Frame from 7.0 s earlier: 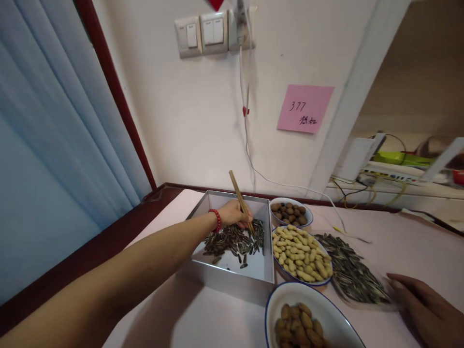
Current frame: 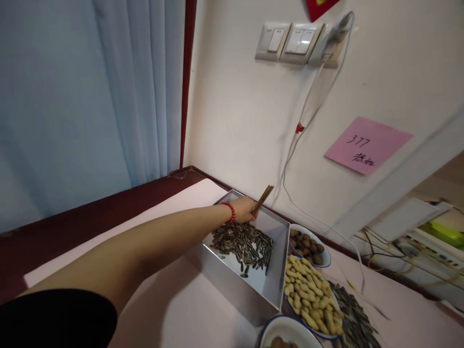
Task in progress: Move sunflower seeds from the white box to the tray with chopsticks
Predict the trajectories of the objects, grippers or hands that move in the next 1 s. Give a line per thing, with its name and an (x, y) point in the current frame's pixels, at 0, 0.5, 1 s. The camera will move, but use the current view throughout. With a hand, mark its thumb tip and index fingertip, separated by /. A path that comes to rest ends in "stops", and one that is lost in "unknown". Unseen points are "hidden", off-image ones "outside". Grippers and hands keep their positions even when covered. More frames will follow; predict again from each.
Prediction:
pair of wooden chopsticks: (258, 205) (252, 194) (308, 196)
left hand: (253, 219)/(255, 220) (253, 211)/(254, 211) (333, 225)/(328, 222)

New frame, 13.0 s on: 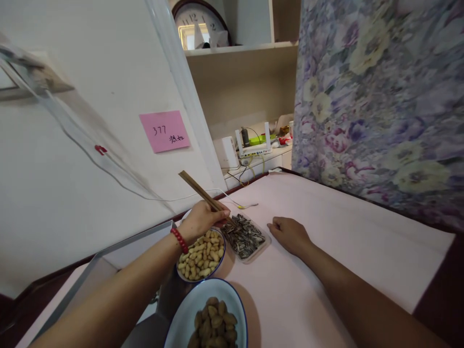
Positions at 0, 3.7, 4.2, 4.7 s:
pair of wooden chopsticks: (207, 198) (142, 242) (142, 245) (118, 241)
left hand: (233, 213)/(230, 214) (157, 254)/(159, 255) (157, 256)/(159, 257) (142, 243)/(143, 246)

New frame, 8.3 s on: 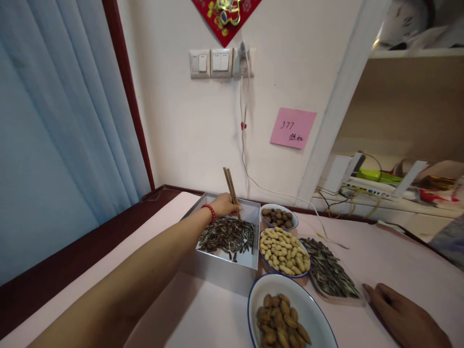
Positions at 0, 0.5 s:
pair of wooden chopsticks: (233, 193) (267, 178)
left hand: (244, 210)/(242, 211) (290, 192)/(287, 194)

